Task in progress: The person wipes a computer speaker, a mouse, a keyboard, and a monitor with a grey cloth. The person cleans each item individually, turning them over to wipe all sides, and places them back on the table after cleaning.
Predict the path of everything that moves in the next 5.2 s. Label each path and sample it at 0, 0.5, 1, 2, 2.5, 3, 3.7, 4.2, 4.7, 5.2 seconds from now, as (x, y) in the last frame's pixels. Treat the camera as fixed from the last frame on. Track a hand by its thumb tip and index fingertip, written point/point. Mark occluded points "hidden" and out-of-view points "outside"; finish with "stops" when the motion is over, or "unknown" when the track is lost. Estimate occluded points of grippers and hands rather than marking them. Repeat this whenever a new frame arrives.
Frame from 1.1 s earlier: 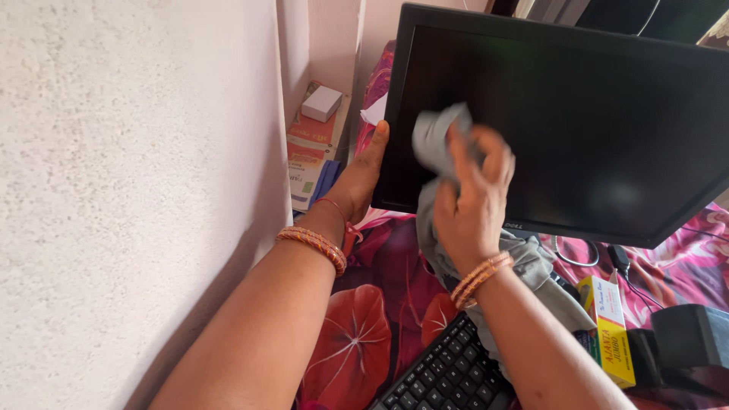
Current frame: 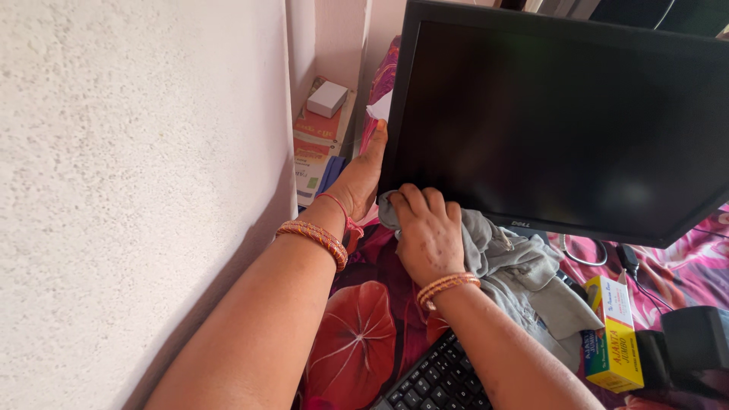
grey cloth: (507, 271) (446, 211) (477, 214) (474, 271) (467, 240) (504, 223) (533, 218) (541, 208) (550, 221) (517, 254)
left hand: (381, 124)/(393, 151) (383, 128)/(391, 161) (386, 139)/(413, 147) (351, 89)/(345, 105) (407, 69)/(400, 66) unknown
right hand: (406, 227)/(393, 193) (467, 162)/(464, 113) (391, 174)/(392, 118) (483, 142)/(467, 109) (466, 71)/(476, 79) (589, 71)/(598, 52) (624, 76)/(638, 45) (556, 74)/(587, 35) (639, 73)/(685, 49) (599, 149)/(655, 140)

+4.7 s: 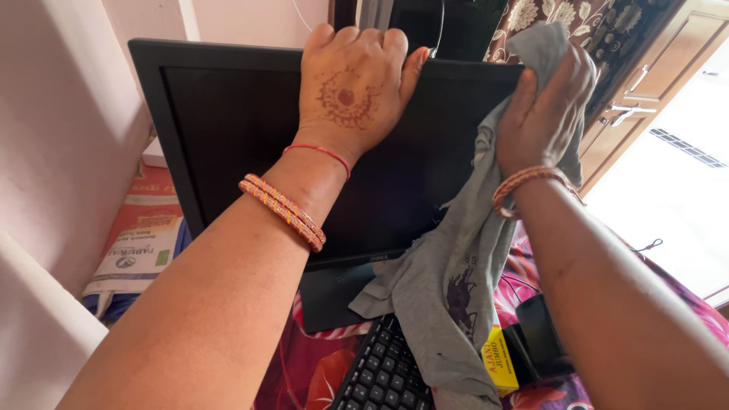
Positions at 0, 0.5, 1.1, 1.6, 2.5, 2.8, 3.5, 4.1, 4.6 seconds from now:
grey cloth: (467, 239) (440, 278) (436, 268) (448, 228) (473, 252) (467, 249) (348, 255) (304, 280) (346, 276)
left hand: (423, 47)/(388, 64) (424, 50)/(390, 68) (423, 47)/(392, 63) (414, 57)/(391, 70) (266, 60)/(267, 78) (266, 19)/(291, 49) outside/(292, 18) outside/(287, 56) (258, 17)/(306, 72)
right hand: (526, 72)/(566, 43) (504, 156)/(556, 141) (469, 110)/(529, 87) (463, 54)/(483, 51) (510, 61)/(521, 76) (484, 58)/(497, 79) (262, 48)/(296, 60) (252, 148)/(268, 81) (323, 172)/(329, 101)

